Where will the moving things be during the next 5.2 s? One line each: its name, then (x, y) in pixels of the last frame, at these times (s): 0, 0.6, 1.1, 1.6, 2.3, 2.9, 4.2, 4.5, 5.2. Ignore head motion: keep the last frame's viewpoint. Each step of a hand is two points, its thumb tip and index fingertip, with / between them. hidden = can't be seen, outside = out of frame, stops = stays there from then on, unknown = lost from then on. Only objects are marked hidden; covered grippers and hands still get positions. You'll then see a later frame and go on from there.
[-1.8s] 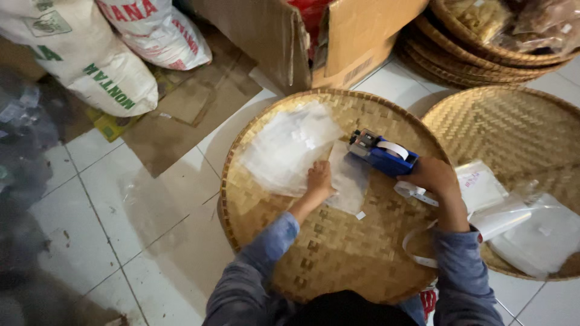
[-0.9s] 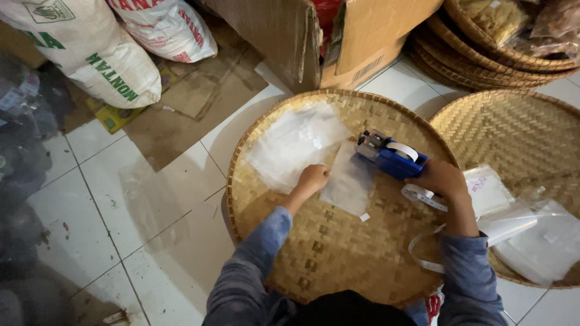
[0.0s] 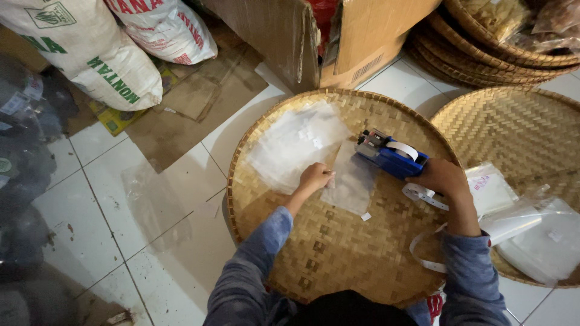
clear plastic bag: (351, 178) (351, 178) (352, 178) (352, 178) (353, 177) (353, 178) (303, 159) (297, 154) (297, 154)
left hand: (337, 171)/(329, 175) (342, 180)/(329, 177) (345, 173)/(330, 173) (339, 178)/(332, 173) (340, 175)/(333, 172) (340, 176)/(332, 171) (290, 148)/(289, 135) (325, 159)/(324, 149) (338, 183)/(328, 163)
right hand: (409, 182)/(424, 174) (408, 182)/(423, 174) (408, 182)/(425, 175) (408, 183)/(426, 175) (411, 183)/(423, 171) (407, 180)/(411, 169) (416, 189)/(428, 177) stops

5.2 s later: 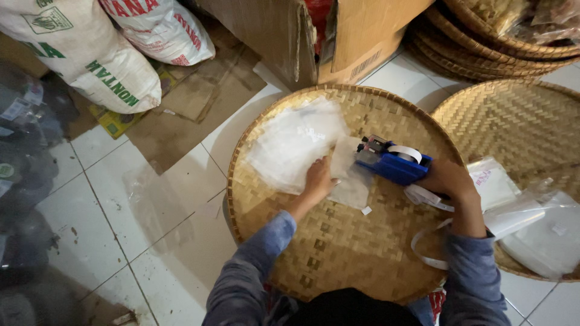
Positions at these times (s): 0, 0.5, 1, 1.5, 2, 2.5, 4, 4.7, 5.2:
blue price label gun: (395, 163) (395, 163) (392, 165) (394, 164) (382, 175) (390, 169) stops
clear plastic bag: (350, 173) (350, 173) (350, 175) (351, 176) (353, 174) (345, 171) (294, 132) stops
left hand: (339, 180)/(329, 161) (324, 168)/(328, 161) (331, 162)/(324, 166) (336, 170)/(327, 173) (337, 166)/(326, 172) (332, 155)/(328, 162) (324, 168)/(321, 151) (331, 174)/(326, 153) (332, 174)/(326, 154)
right hand: (413, 184)/(425, 173) (413, 186)/(425, 175) (410, 188)/(423, 178) (412, 188)/(424, 174) (408, 192)/(412, 181) (414, 182)/(416, 168) (411, 192)/(421, 179) stops

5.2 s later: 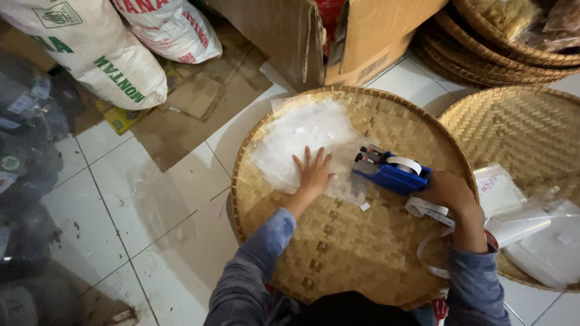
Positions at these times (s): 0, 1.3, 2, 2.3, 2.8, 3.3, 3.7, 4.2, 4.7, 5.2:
left hand: (335, 176)/(330, 155) (335, 174)/(330, 154) (336, 174)/(330, 154) (336, 174)/(330, 155) (347, 188)/(326, 154) (317, 161)/(320, 146) (342, 180)/(332, 157) (351, 180)/(340, 155) (348, 171)/(332, 153) (348, 181)/(327, 154)

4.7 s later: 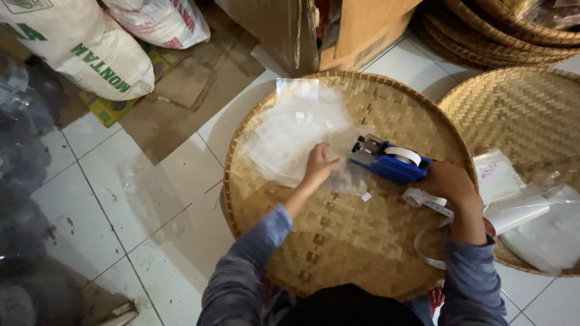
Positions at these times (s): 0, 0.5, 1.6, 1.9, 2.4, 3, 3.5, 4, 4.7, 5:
blue price label gun: (391, 162) (392, 162) (412, 167) (400, 162) stops
clear plastic bag: (346, 160) (349, 160) (356, 156) (331, 149) (295, 150) (299, 144) (289, 140) stops
left hand: (345, 158)/(329, 140) (345, 168)/(324, 141) (341, 153)/(335, 160) (329, 149)/(326, 154) (290, 132)/(290, 133) (299, 130)/(292, 121) (347, 169)/(335, 155) (333, 165)/(330, 145) (332, 165)/(328, 143) (321, 160)/(328, 144)
right hand: (411, 186)/(420, 172) (414, 185)/(423, 172) (431, 194)/(446, 175) (416, 188)/(435, 180) (413, 186)/(433, 183) (409, 186)/(428, 180) (409, 188)/(427, 179) (407, 186)/(428, 182) (410, 191)/(433, 186) (408, 191)/(433, 185)

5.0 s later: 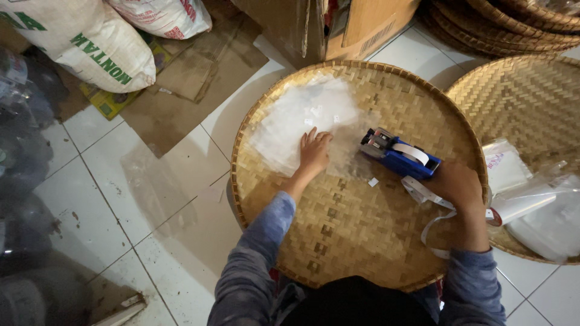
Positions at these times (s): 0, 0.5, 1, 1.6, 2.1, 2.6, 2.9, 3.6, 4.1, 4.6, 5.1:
blue price label gun: (401, 156) (402, 155) (403, 155) (403, 155) (404, 155) (403, 155) (402, 155) (390, 140) (416, 150) (416, 155) (424, 158)
clear plastic bag: (351, 150) (351, 150) (351, 150) (351, 150) (351, 150) (353, 150) (353, 149) (359, 147) (362, 147) (364, 148) (352, 152)
left hand: (324, 152)/(332, 135) (325, 150)/(330, 135) (328, 148)/(331, 138) (340, 159)/(336, 138) (356, 179)/(352, 144) (350, 167)/(351, 136) (338, 150)/(333, 128) (342, 148)/(335, 127) (357, 150)/(341, 125) (355, 153)/(345, 157) (335, 142)/(330, 147)
right hand: (413, 182)/(437, 176) (412, 183)/(437, 177) (415, 182)/(438, 175) (416, 181)/(438, 176) (416, 182)/(437, 176) (414, 181)/(438, 175) (417, 180)/(436, 173) (415, 153)/(425, 141) (442, 175)/(448, 153) (436, 184)/(450, 172) (444, 180)/(453, 168)

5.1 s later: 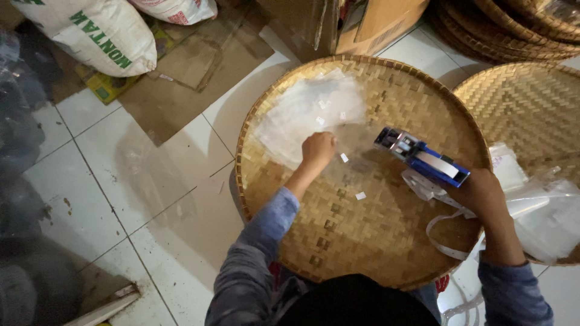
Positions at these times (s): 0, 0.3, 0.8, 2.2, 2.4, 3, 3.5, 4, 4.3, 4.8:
blue price label gun: (423, 158) (419, 157) (388, 153) (413, 157) (411, 148) (385, 151) stops
clear plastic bag: (352, 149) (317, 141) (305, 130) hidden hidden hidden hidden hidden hidden hidden
clear plastic bag: hidden (355, 162) (356, 155) (314, 137) (313, 135) (325, 134) (328, 140) (307, 136) stops
small white price sticker: hidden hidden hidden (325, 147) (323, 140) (345, 137) (349, 144) (370, 136) (370, 135) (362, 143)
left hand: (335, 139)/(330, 143) (310, 119)/(306, 121) (342, 143)/(344, 127) (306, 110)/(302, 112) (298, 104)/(296, 107) (309, 103)/(311, 105) (312, 111)/(314, 112) (276, 104)/(277, 105) (283, 105)/(285, 106) (283, 103)/(286, 105)
right hand: (442, 181)/(451, 170) (433, 185)/(451, 170) (407, 177)/(421, 168) (426, 187)/(439, 182) (425, 176)/(442, 172) (356, 139)/(357, 132) (357, 144)/(360, 139) (376, 135)/(382, 133) (376, 135)/(381, 130) (366, 148)/(368, 145)

